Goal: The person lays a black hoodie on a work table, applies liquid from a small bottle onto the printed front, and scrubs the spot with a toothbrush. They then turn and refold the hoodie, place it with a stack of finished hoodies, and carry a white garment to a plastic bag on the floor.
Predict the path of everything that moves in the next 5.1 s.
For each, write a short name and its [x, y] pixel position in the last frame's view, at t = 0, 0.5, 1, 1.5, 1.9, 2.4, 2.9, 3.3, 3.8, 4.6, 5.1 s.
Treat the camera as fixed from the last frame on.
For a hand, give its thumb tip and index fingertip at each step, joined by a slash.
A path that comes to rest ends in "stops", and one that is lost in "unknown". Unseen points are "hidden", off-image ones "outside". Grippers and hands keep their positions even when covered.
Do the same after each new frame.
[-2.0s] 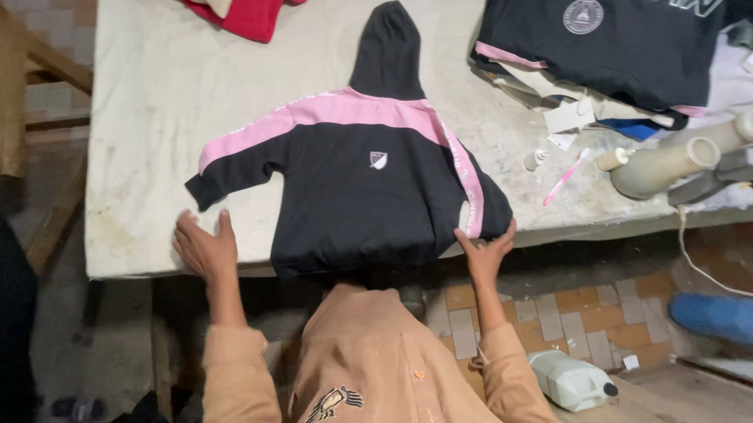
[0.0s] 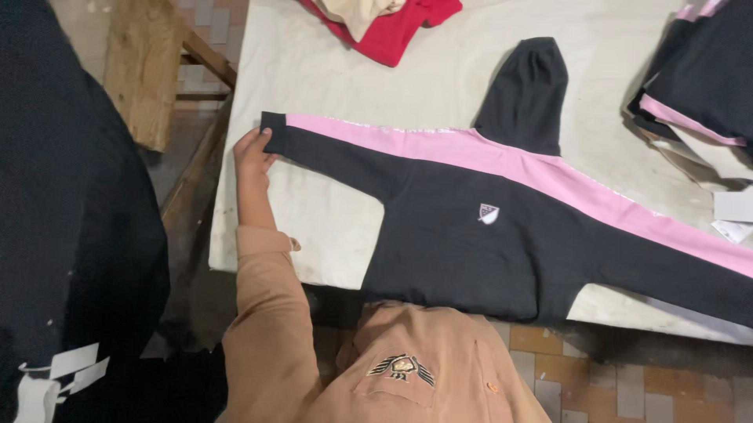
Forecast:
black hoodie with pink stripes: [476, 223] [488, 224] [485, 225] [482, 218] [477, 221] [491, 215] [485, 251] [463, 235] [483, 223] [497, 198] [470, 230]
left hand: [272, 122]/[268, 119] [421, 158]/[418, 143] [387, 224]/[394, 229] [385, 289]/[381, 287] [358, 310]/[351, 313] [529, 80]/[491, 50] [453, 204]/[475, 207] [359, 326]/[358, 318] [375, 227]/[388, 226] [404, 206]/[425, 190] [403, 158]/[384, 143]

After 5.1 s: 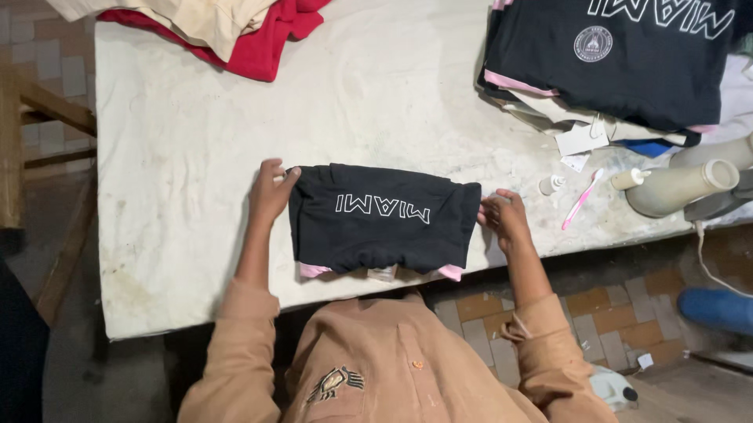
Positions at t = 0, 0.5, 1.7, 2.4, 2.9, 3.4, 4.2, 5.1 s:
black hoodie with pink stripes: [384, 221] [384, 228] [388, 212] [382, 218] [385, 208] [397, 161] [417, 85] [383, 69]
left hand: [300, 168]/[279, 158] [304, 240]/[278, 220] [310, 247]/[328, 233] [286, 189]/[260, 167] [318, 203]/[299, 199] [507, 228]/[512, 224] [394, 64]/[370, 34] [358, 161]/[337, 141]
right hand: [491, 196]/[501, 188] [446, 257]/[477, 237] [454, 248]/[444, 235] [444, 213]/[474, 194] [455, 206]/[459, 190] unknown

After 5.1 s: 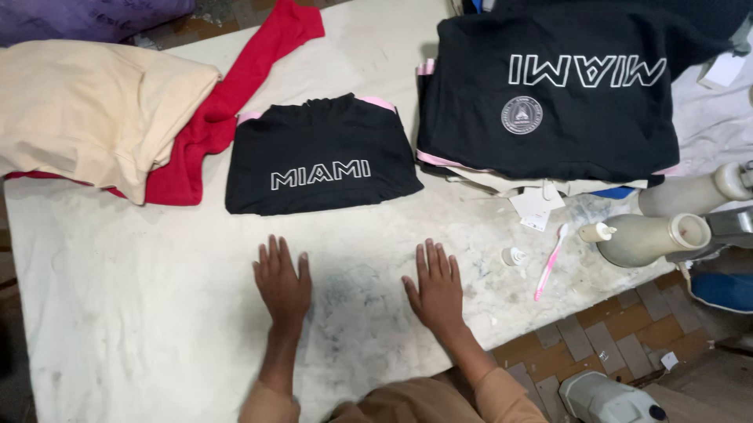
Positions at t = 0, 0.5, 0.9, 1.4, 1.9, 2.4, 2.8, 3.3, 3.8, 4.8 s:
left hand: [308, 256]/[283, 238] [455, 317]/[444, 297] [470, 358]/[463, 355] outside outside outside outside outside outside outside
right hand: [406, 277]/[421, 246] [520, 348]/[514, 335] [488, 354]/[498, 342] [383, 400]/[379, 381] outside outside outside outside outside outside

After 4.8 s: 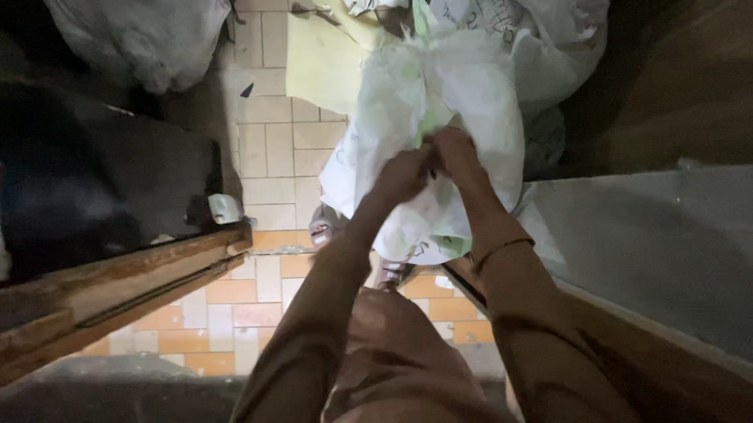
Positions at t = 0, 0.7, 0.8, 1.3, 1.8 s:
white plastic sack with green stripe: [429, 147] [424, 188] [424, 190] [422, 189] [438, 170]
left hand: [423, 182]/[429, 160] [371, 240]/[369, 227] [370, 235]/[367, 223] [372, 260]/[372, 254] [343, 184]/[340, 169]
right hand: [432, 147]/[434, 153] [370, 240]/[381, 194] [372, 224]/[372, 190] [374, 203]/[380, 182] [406, 184]/[417, 145]

